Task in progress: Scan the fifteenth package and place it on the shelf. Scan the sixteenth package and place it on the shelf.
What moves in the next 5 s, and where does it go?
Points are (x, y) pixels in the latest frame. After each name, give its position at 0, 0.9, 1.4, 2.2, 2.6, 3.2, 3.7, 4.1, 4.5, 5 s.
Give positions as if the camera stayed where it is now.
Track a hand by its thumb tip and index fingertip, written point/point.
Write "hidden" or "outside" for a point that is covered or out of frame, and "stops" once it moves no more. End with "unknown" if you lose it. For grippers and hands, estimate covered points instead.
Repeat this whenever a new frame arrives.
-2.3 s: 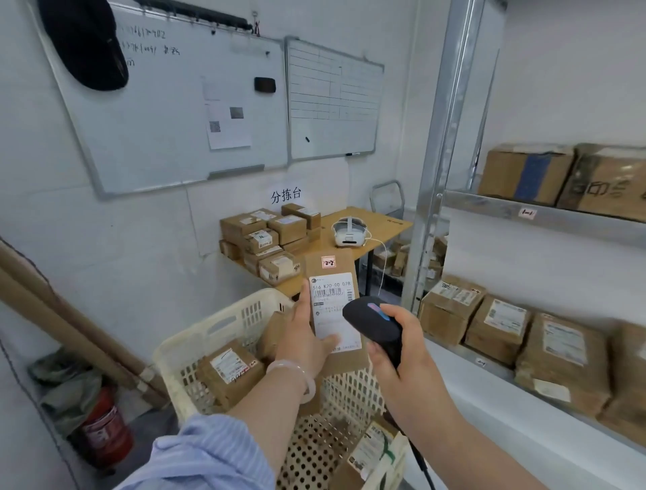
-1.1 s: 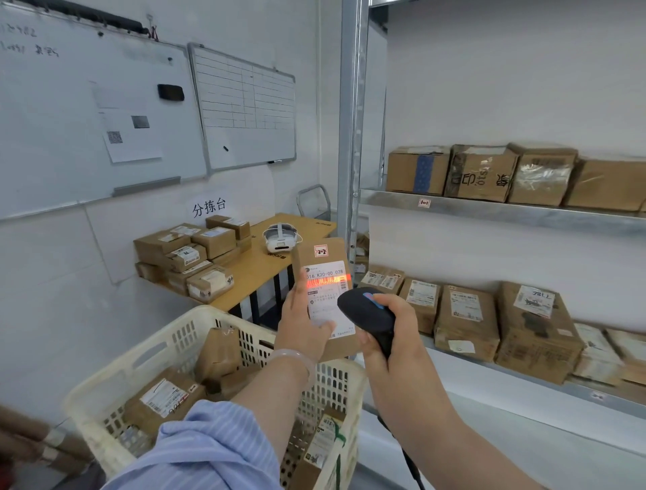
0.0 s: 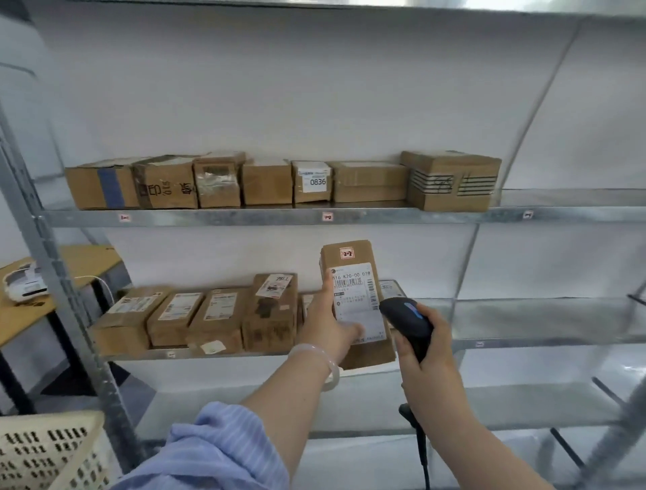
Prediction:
black handheld barcode scanner: (411, 327) (604, 261) outside (607, 175) (596, 192) (505, 239) (307, 319) (117, 417) (17, 431) outside
long cardboard box with purple print: (356, 303) (534, 229) (571, 180) (554, 172) (542, 170) (540, 172) hidden hidden hidden hidden
left hand: (361, 331)/(334, 268) (528, 247)/(507, 192) (562, 187)/(532, 144) (541, 167)/(515, 157) (513, 169)/(505, 155) (442, 234)/(429, 206) (243, 334)/(209, 303) (44, 459)/outside outside outside
right hand: (396, 330)/(414, 308) (586, 263)/(624, 242) (635, 193)/outside (596, 174)/(624, 154) (579, 196)/(612, 174) (491, 249)/(511, 223) (296, 336)/(305, 301) (116, 436)/(97, 408) (17, 447)/outside outside

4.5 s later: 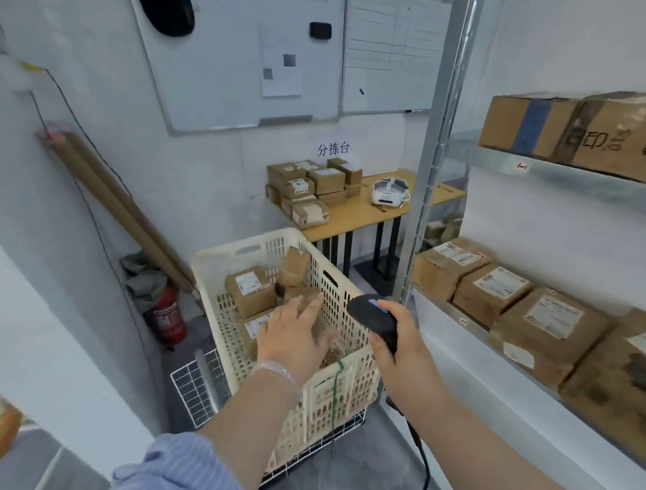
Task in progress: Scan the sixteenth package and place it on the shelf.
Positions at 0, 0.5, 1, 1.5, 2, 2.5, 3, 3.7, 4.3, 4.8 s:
black handheld barcode scanner: (378, 323) (350, 291) (354, 289) (363, 291) (361, 289) (363, 300) (371, 319) (383, 307) (415, 236) (420, 232)
narrow cardboard box with yellow-edged label: hidden (336, 369) (336, 369) (343, 373) (332, 363) (326, 364) (323, 361) (316, 276) (390, 222) (412, 227)
left hand: (332, 324)/(318, 288) (310, 317)/(301, 292) (320, 378)/(326, 349) (322, 401)/(336, 367) (315, 385)/(324, 355) (317, 389)/(321, 356) (318, 392)/(318, 355) (321, 318)/(306, 270) (398, 266)/(378, 216) (413, 269)/(398, 219)
right hand: (371, 333)/(372, 305) (345, 301)/(343, 279) (350, 298)/(350, 277) (359, 299)/(361, 279) (357, 294)/(361, 276) (358, 306)/(363, 287) (366, 325)/(371, 306) (373, 315)/(382, 289) (397, 249)/(418, 209) (404, 243)/(422, 207)

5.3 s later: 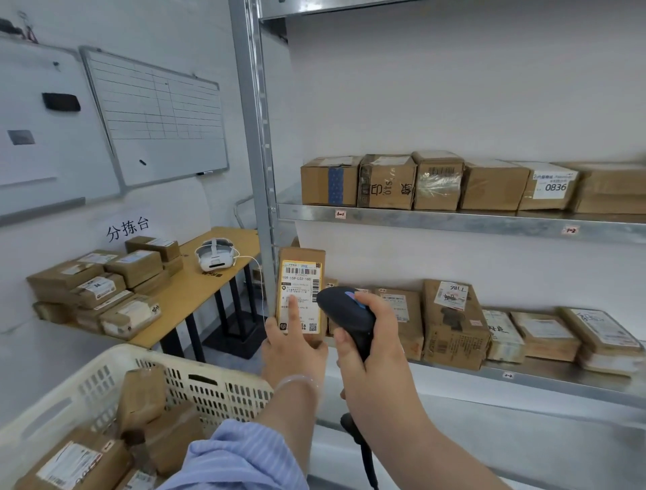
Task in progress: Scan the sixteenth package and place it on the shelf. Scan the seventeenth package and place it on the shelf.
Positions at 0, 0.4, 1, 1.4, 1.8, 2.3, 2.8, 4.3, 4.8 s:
black handheld barcode scanner: (351, 318) (456, 344) outside outside outside outside outside (340, 416) (283, 384)
narrow cardboard box with yellow-edged label: (301, 296) (384, 300) (624, 335) outside outside outside outside hidden hidden
left hand: (322, 334)/(287, 294) (401, 344)/(369, 294) outside/(598, 322) outside outside outside outside (291, 457)/(249, 434) (239, 454)/(207, 435)
right hand: (334, 330)/(351, 297) (435, 353)/(459, 324) outside outside outside outside outside (340, 434)/(332, 403) (283, 399)/(273, 375)

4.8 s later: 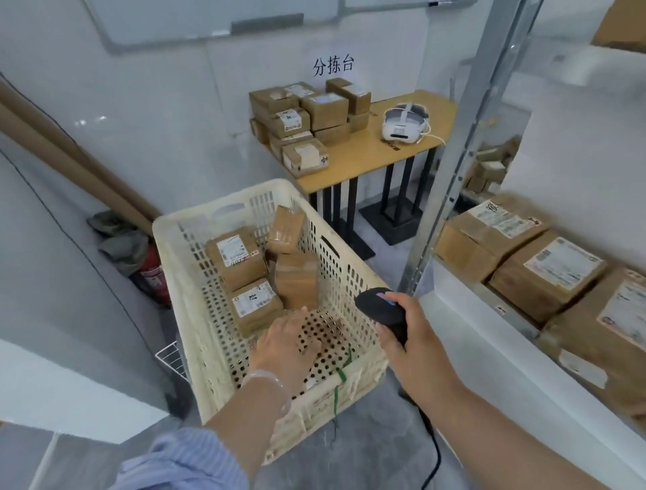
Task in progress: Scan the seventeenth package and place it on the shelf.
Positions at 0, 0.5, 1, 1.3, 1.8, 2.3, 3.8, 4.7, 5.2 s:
black handheld barcode scanner: (387, 314) (344, 282) (284, 276) (289, 283) (294, 287) (301, 291) (358, 286) outside outside
small cardboard box with a handwritten character on its label: (256, 305) (256, 305) (255, 299) (258, 306) (272, 311) (285, 326) (318, 272) (509, 274) (529, 279)
left hand: (317, 339)/(301, 302) (303, 331)/(300, 304) (258, 311)/(254, 287) (258, 321)/(253, 293) (275, 313)/(268, 297) (282, 339)/(276, 305) (309, 297)/(307, 251) (493, 315)/(508, 239) (509, 318)/(526, 242)
right hand: (378, 328)/(380, 297) (338, 290)/(340, 265) (279, 281)/(282, 263) (286, 293)/(284, 271) (291, 293)/(292, 275) (297, 296)/(300, 279) (349, 293)/(353, 264) outside unknown

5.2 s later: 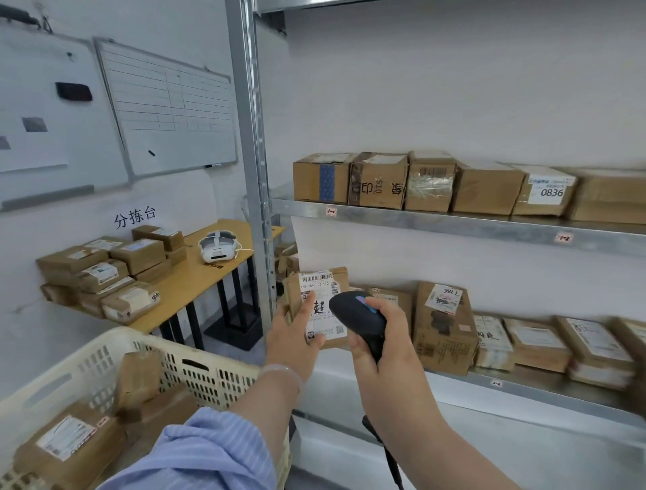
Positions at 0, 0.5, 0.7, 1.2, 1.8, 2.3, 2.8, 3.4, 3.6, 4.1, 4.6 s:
black handheld barcode scanner: (362, 321) (475, 371) (579, 408) outside outside outside outside outside outside outside outside
small cardboard box with a handwritten character on its label: (320, 307) (406, 332) (478, 346) outside outside outside outside outside outside stops
left hand: (320, 330)/(308, 289) (400, 358)/(396, 311) (471, 375)/(467, 322) outside outside outside outside outside outside outside outside
right hand: (349, 336)/(360, 306) (455, 380)/(477, 353) (551, 409)/(589, 387) outside outside unknown

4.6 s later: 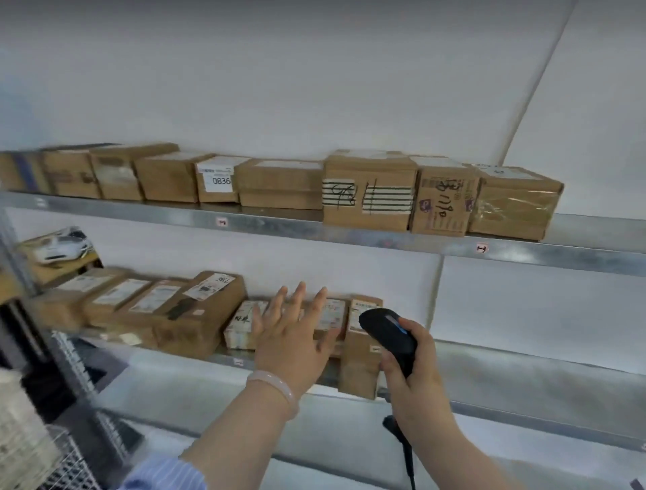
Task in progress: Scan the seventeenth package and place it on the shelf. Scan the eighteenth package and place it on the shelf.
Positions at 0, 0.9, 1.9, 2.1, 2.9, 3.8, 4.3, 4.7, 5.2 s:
black handheld barcode scanner: (393, 338) outside outside outside outside outside outside outside outside
left hand: (333, 322)/(321, 281) outside outside outside outside outside outside outside outside
right hand: (381, 352)/(395, 324) outside outside outside outside outside outside outside outside

